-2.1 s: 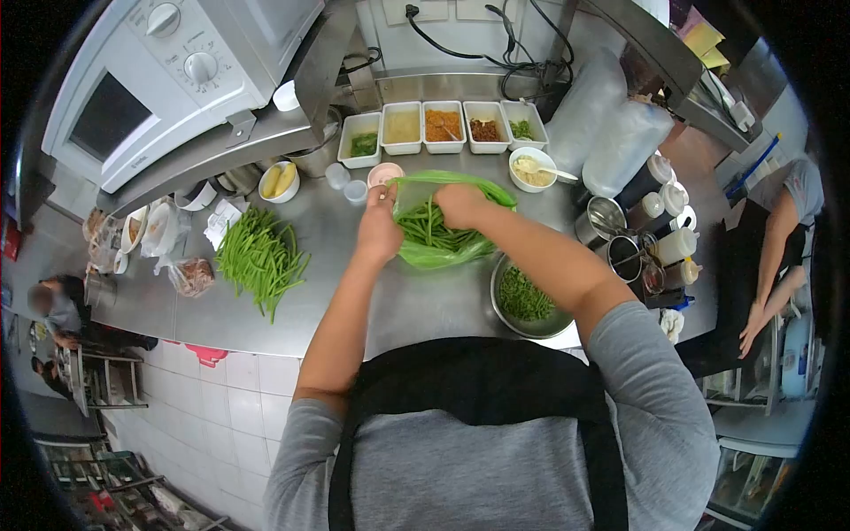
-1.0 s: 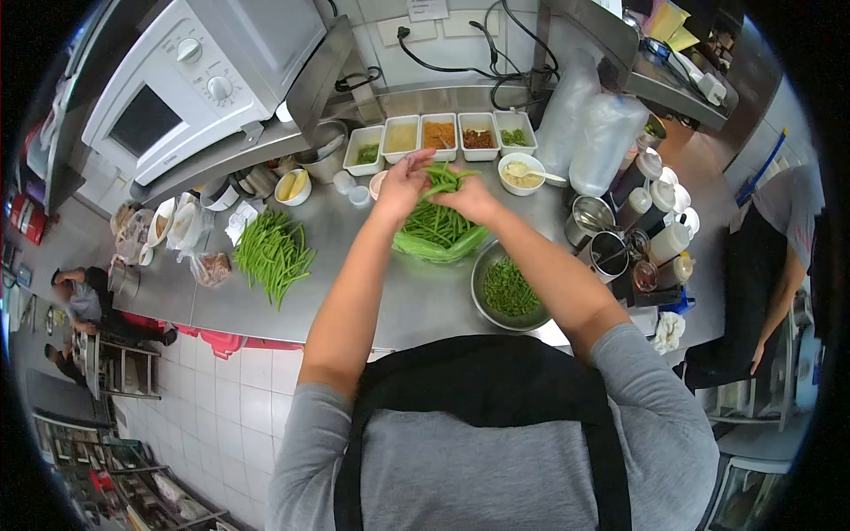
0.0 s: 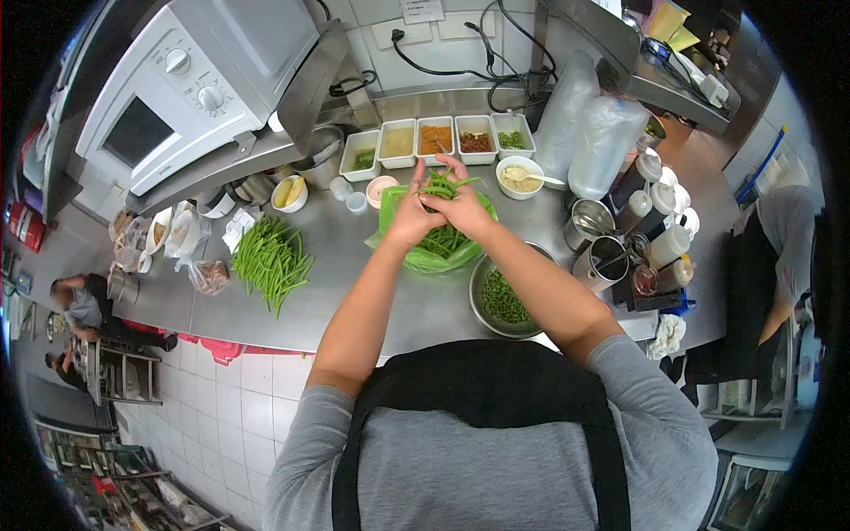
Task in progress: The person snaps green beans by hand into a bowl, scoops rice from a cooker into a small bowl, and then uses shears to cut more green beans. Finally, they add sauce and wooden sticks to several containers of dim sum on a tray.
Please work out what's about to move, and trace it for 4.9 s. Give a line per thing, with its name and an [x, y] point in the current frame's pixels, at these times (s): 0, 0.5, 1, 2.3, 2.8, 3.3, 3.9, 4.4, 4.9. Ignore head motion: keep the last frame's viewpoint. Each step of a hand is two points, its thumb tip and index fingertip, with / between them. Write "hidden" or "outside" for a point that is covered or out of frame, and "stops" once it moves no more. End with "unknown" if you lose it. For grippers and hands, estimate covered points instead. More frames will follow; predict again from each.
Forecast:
bunch of green beans: [437, 190] [430, 200] [430, 203] [400, 174] [423, 188] [373, 185] [482, 232] [506, 262] [480, 286]
left hand: [451, 215]/[426, 162] [444, 214]/[438, 197] [445, 220]/[435, 198] [419, 160]/[404, 153] [447, 186]/[431, 174] [395, 177]/[386, 176] [506, 257]/[498, 238] [526, 281]/[518, 268] [505, 283]/[498, 276]
right hand: [422, 200]/[438, 160] [418, 192]/[409, 173] [444, 190]/[435, 176] [453, 181]/[428, 183] [468, 187]/[444, 179] [485, 171]/[472, 174] [525, 230]/[525, 232] [566, 251]/[563, 255] [527, 307]/[524, 300]

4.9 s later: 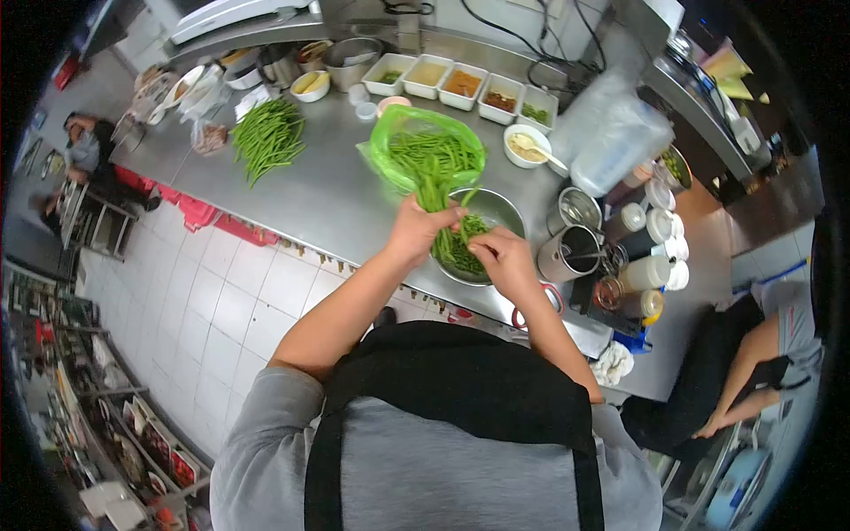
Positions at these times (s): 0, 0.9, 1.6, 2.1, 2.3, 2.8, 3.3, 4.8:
bunch of green beans: [436, 206] [250, 92] [395, 215] [439, 204] [445, 200] [390, 151] [469, 208] [365, 156]
left hand: [461, 212]/[457, 203] [237, 100]/[240, 89] [412, 211]/[419, 212] [450, 180]/[456, 182] [452, 170]/[452, 171] [400, 130]/[402, 136] [491, 214]/[487, 209] [381, 177]/[381, 165]
right hand: [475, 248]/[475, 240] [466, 227]/[472, 214] [386, 160]/[391, 131] [482, 200]/[486, 180] [461, 244]/[461, 229] [522, 248]/[518, 244] [522, 232]/[530, 203] [472, 183]/[471, 184]

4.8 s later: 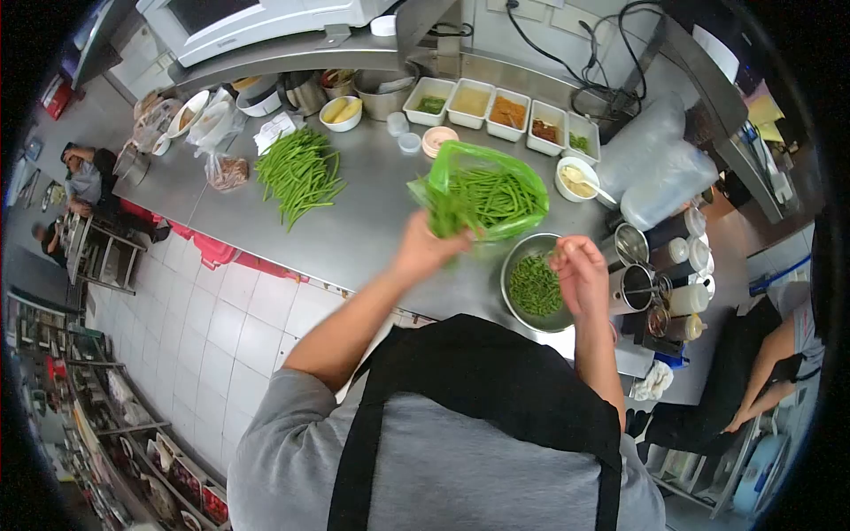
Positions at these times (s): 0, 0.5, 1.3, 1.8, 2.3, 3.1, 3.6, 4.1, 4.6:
bunch of green beans: [449, 212] [287, 116] [522, 295] [539, 308] [559, 313] [541, 241] [532, 247] [522, 251] [503, 317]
left hand: [470, 237]/[467, 223] [286, 131]/[280, 115] [542, 302]/[548, 300] [555, 311]/[567, 309] [562, 327]/[565, 320] [563, 262]/[555, 247] [553, 269]/[547, 248] [545, 244]/[535, 233] [521, 298]/[523, 291]
right hand: [564, 244]/[562, 245] [554, 277]/[556, 266] [549, 248]/[540, 214] [608, 242]/[551, 229] [584, 272]/[581, 261] [593, 269]/[596, 257] [587, 272]/[588, 269] [551, 283]/[546, 275] [549, 258]/[545, 268]

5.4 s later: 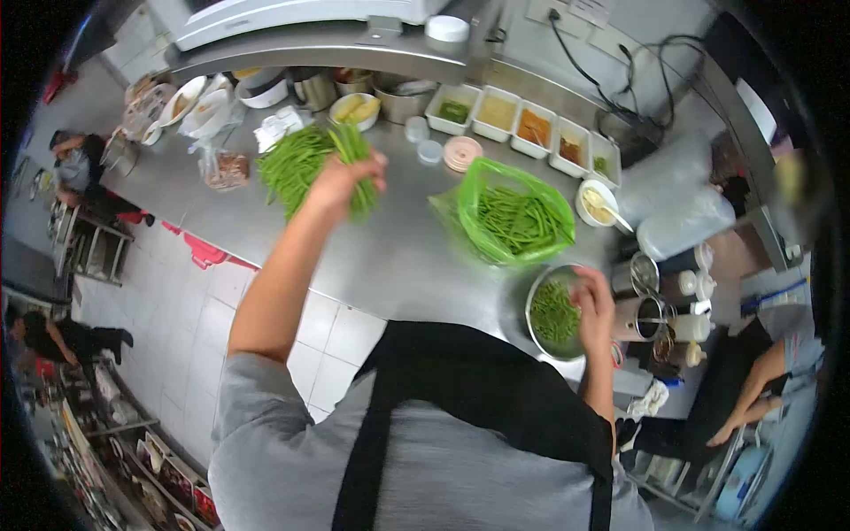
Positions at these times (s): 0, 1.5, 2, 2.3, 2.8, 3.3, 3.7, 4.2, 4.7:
bunch of green beans: [355, 170] [606, 307] [600, 295] [603, 307] [595, 297] [598, 312] [601, 295] [607, 306] [611, 324]
left hand: [379, 162]/[375, 157] [625, 329]/[627, 306] [618, 316]/[616, 278] [615, 327]/[615, 298] [606, 315]/[605, 295] [628, 341]/[625, 320] [616, 317]/[610, 298] [615, 331]/[615, 308] [626, 354]/[624, 318]
right hand: [580, 288]/[577, 275] [611, 295]/[599, 285] [600, 298]/[592, 283] [601, 297]/[595, 285] [596, 294]/[587, 282] [591, 295]/[581, 283] [604, 299]/[594, 284] [603, 299]/[594, 288] [603, 313]/[592, 302]

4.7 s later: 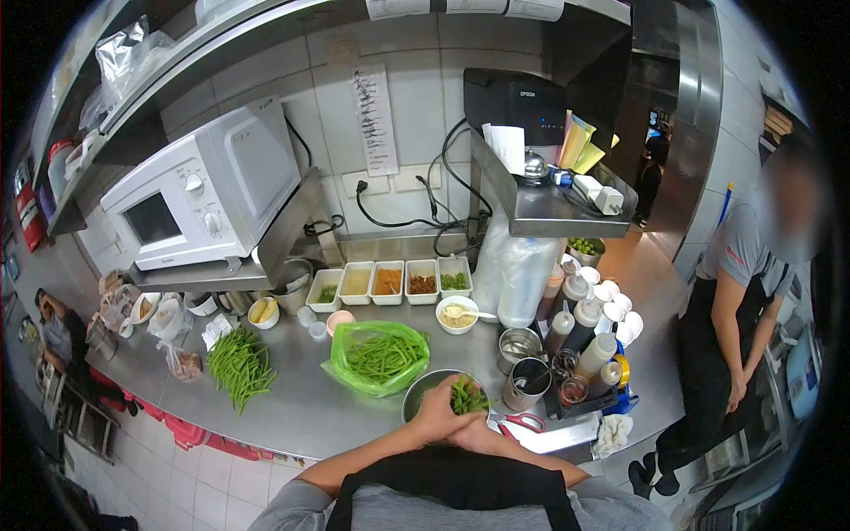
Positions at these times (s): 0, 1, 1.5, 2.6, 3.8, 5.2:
bunch of green beans: [466, 398] [443, 384] [453, 390] [419, 340] [344, 410] [328, 389]
white square dish of fried food: hidden [196, 385] [196, 385] [196, 385] [196, 385] [214, 416]
left hand: [482, 414]/[470, 388] [463, 391]/[449, 376] [472, 396]/[456, 377] [435, 332]/[435, 329] [192, 415]/[184, 419] [213, 443]/[219, 437]
right hand: [463, 394]/[445, 390] [455, 383]/[439, 377] [461, 387]/[445, 378] [459, 366]/[417, 365] [321, 401]/[329, 400] [322, 402]/[327, 388]

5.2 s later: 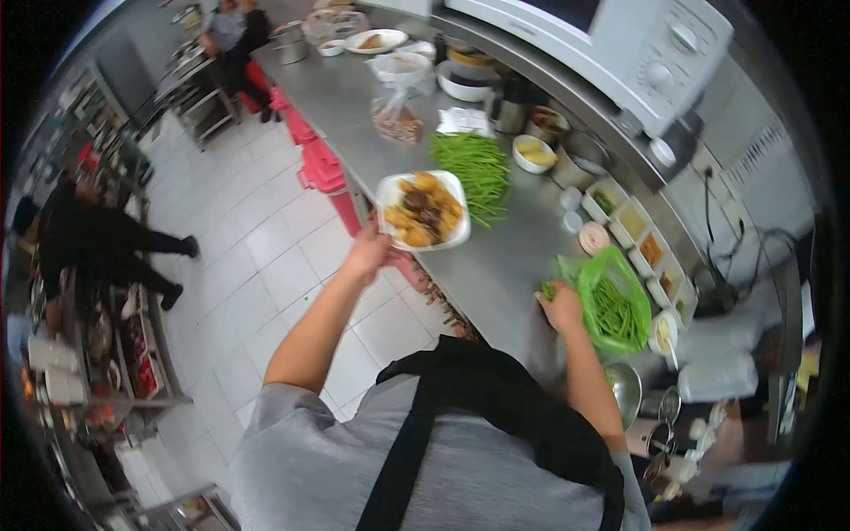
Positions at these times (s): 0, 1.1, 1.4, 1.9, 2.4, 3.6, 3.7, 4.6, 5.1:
white square dish of fried food: [422, 210] [422, 429] [423, 442] [403, 456] [464, 510] [661, 530] [662, 527] [685, 498] [685, 498]
left hand: [392, 235]/[402, 231] [408, 463]/[388, 439] [404, 473]/[390, 450] [368, 478]/[363, 454] [421, 525]/[424, 499] outside/[662, 517] outside/[670, 514] [670, 520]/[674, 499] outside/[648, 526]
right hand: [539, 295]/[552, 286] [558, 299]/[573, 258] [650, 404]/[668, 367] outside outside outside outside [669, 518]/[667, 517] [696, 454]/[695, 447]

